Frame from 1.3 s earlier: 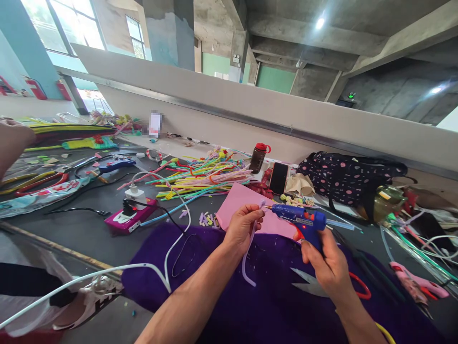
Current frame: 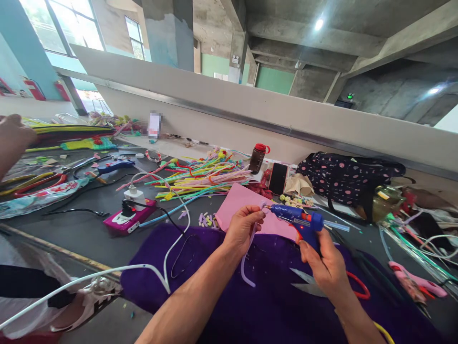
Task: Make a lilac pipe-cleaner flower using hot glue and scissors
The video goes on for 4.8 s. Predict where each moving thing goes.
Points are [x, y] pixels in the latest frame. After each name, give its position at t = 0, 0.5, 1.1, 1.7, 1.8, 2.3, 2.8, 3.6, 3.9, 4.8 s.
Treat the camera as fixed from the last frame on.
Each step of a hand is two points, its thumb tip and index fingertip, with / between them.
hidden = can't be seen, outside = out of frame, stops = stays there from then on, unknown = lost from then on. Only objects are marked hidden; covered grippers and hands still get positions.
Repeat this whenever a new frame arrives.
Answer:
blue hot glue gun: [301, 219] [298, 221] [298, 220] [302, 219] [299, 220] [303, 210] [294, 215] [277, 224] stops
lilac pipe-cleaner flower with long stem: [250, 241] [250, 241] [250, 241] [250, 241] [250, 241] [249, 239] [259, 251] [258, 252] [257, 252] [285, 242]
left hand: [265, 214]/[260, 212] [264, 213]/[259, 212] [265, 214]/[260, 212] [265, 214]/[260, 212] [264, 214]/[259, 212] [263, 212]/[259, 210] [275, 227]/[271, 226] [280, 231]/[276, 230] [282, 236]/[280, 236] [285, 250]/[282, 222]
right hand: [303, 242]/[301, 232] [301, 245]/[298, 236] [302, 244]/[299, 235] [303, 243]/[300, 234] [302, 244]/[299, 236] [309, 226]/[305, 224] [283, 229]/[283, 221] [297, 230]/[295, 232] [298, 226]/[298, 230] [294, 238]/[291, 241]

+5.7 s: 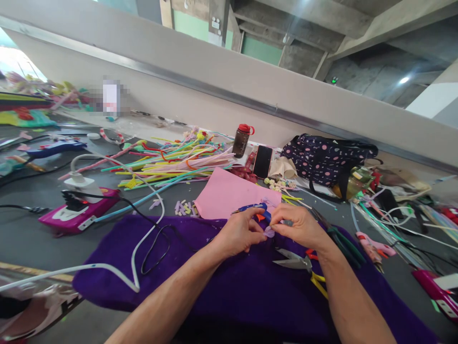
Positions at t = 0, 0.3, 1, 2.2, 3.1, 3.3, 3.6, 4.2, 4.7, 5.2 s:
lilac pipe-cleaner flower with long stem: [268, 232] [268, 232] [268, 233] [272, 232] [273, 231] [273, 231] [273, 230] [265, 211] [240, 219] [253, 238]
left hand: [267, 238]/[267, 213] [268, 238]/[268, 215] [267, 238]/[268, 214] [269, 239]/[273, 224] [271, 239]/[273, 222] [271, 238]/[272, 221] [271, 238]/[272, 220] [267, 220]/[262, 206] [253, 205]/[245, 188] [257, 209]/[258, 207]
right hand: [275, 225]/[273, 231] [275, 226]/[274, 232] [276, 227]/[275, 232] [271, 247]/[263, 225] [269, 244]/[266, 233] [270, 245]/[266, 233] [270, 245]/[262, 229] [268, 228]/[264, 207] [251, 221]/[248, 218] [252, 218]/[250, 230]

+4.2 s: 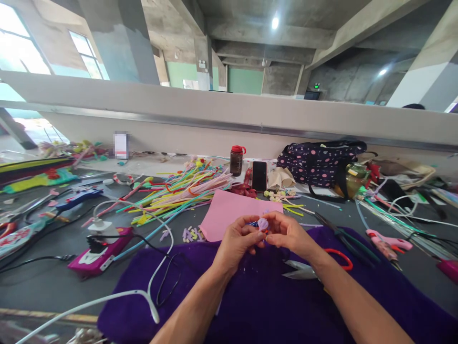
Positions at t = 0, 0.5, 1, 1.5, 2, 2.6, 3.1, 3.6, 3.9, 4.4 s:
blue hot glue gun: [259, 223] [259, 223] [259, 223] [259, 223] [265, 225] [287, 194] [289, 202] [288, 212] [283, 219] [281, 220]
lilac pipe-cleaner flower with long stem: [262, 226] [241, 237] [254, 253] [248, 256] [248, 259] [237, 262] [232, 269] [241, 267] stops
left hand: [264, 233]/[260, 220] [249, 222]/[242, 206] [253, 224]/[255, 223] [250, 220]/[250, 227] [251, 222]/[250, 227] [246, 219]/[246, 225] [246, 221]/[247, 224] [241, 218]/[244, 217] stops
right hand: [267, 241]/[261, 222] [250, 237]/[248, 235] [251, 234]/[252, 245] [269, 227]/[265, 231] [266, 233]/[272, 235] [290, 215]/[292, 204] [297, 225]/[292, 207] [292, 236]/[282, 226] [286, 242]/[277, 228] [285, 245]/[278, 235]

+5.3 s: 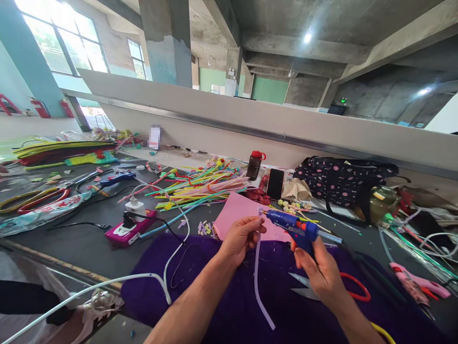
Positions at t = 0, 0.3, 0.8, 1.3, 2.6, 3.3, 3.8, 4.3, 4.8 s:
blue hot glue gun: [298, 228] [297, 227] [293, 230] [294, 229] [303, 220] hidden hidden hidden hidden
lilac pipe-cleaner flower with long stem: [256, 265] [256, 265] [256, 263] [255, 262] [253, 260] [258, 276] [235, 271] stops
left hand: [262, 219]/[264, 221] [262, 219]/[265, 223] [259, 217]/[261, 221] [259, 218]/[261, 220] [256, 215]/[258, 217] [271, 235]/[273, 242] [243, 234]/[251, 237] [239, 244]/[252, 244] [240, 243]/[255, 243]
right hand: [299, 251]/[294, 246] [298, 251]/[293, 244] [296, 252]/[291, 247] [297, 253]/[291, 248] [307, 239]/[299, 232] [281, 239]/[284, 230] [231, 233]/[230, 240] [212, 232]/[213, 235] [212, 225]/[212, 228]

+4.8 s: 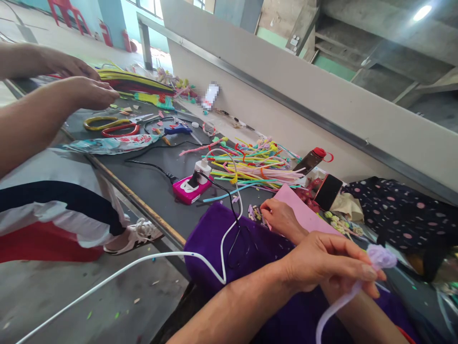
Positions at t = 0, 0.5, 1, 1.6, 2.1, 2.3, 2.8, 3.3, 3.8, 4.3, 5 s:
lilac pipe-cleaner flower with long stem: [349, 296] [347, 292] [331, 278] [347, 298] [328, 279] [326, 286] [331, 291] [336, 297] [329, 294] stops
short lilac pipe-cleaner piece: hidden hidden hidden [270, 206] [320, 232] [345, 244] [347, 252] [352, 256] stops
left hand: [376, 275]/[379, 277] [375, 267]/[374, 272] [355, 239]/[348, 248] [377, 272]/[368, 273] [349, 234]/[344, 242] [348, 238]/[343, 243] [351, 250]/[343, 258] [354, 253]/[344, 262] [352, 250]/[341, 261] stops
right hand: [265, 210]/[262, 212] [265, 204]/[263, 206] [308, 214]/[302, 210] [272, 209]/[270, 208] [328, 229]/[324, 229] [354, 252]/[351, 253] [351, 260]/[347, 263] [356, 261]/[352, 265] [359, 260]/[354, 261] [369, 256]/[354, 253] [358, 259]/[356, 264]

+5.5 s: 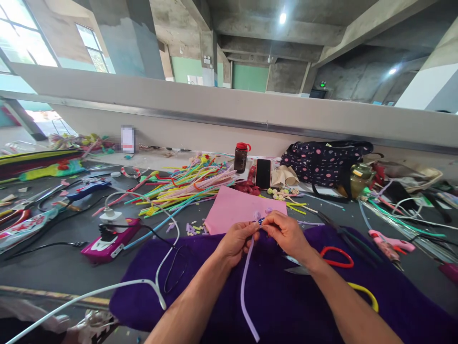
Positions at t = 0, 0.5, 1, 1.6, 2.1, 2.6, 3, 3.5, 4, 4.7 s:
lilac pipe-cleaner flower with long stem: [245, 270] [244, 270] [243, 271] [245, 270] [242, 271] [242, 271] [241, 272] [243, 272] [242, 274] [226, 271]
short lilac pipe-cleaner piece: [260, 226] [262, 227] [262, 228] [262, 227] [261, 225] [261, 226] [261, 227] [261, 227] [260, 228] [268, 233]
left hand: [260, 224]/[257, 237] [261, 226]/[259, 237] [260, 225]/[258, 237] [259, 224]/[258, 233] [259, 224]/[258, 233] [260, 225]/[260, 233] [260, 224]/[258, 235] [260, 224]/[259, 234] [261, 226]/[259, 237] [265, 240]/[265, 246]
right hand: [265, 227]/[263, 230] [268, 229]/[263, 231] [265, 228]/[264, 229] [266, 226]/[267, 230] [266, 221]/[265, 226] [265, 227]/[263, 229] [264, 228]/[266, 229] [265, 227]/[263, 230] [265, 229]/[262, 231] [277, 226]/[273, 229]

